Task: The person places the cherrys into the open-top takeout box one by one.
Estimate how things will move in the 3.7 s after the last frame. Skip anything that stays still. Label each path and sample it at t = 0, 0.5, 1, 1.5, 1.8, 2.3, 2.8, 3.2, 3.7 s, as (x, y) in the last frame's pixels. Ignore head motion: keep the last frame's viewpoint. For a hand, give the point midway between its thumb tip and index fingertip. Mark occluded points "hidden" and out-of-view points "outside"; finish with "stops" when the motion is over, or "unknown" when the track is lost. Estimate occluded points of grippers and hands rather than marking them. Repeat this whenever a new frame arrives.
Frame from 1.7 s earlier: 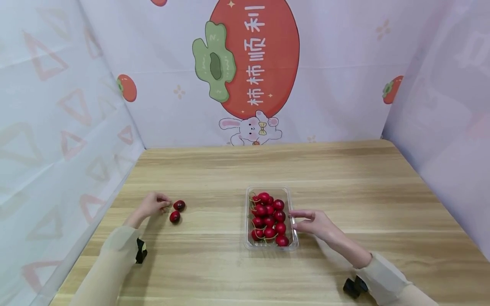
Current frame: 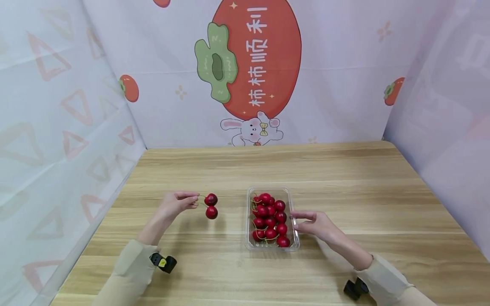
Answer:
pair of red cherries with joined stems: (211, 206) (227, 210) (242, 214) (256, 220) (262, 223) (265, 228) (268, 230) stops
left hand: (196, 198) (211, 202) (226, 205) (241, 212) (247, 217) (253, 222) stops

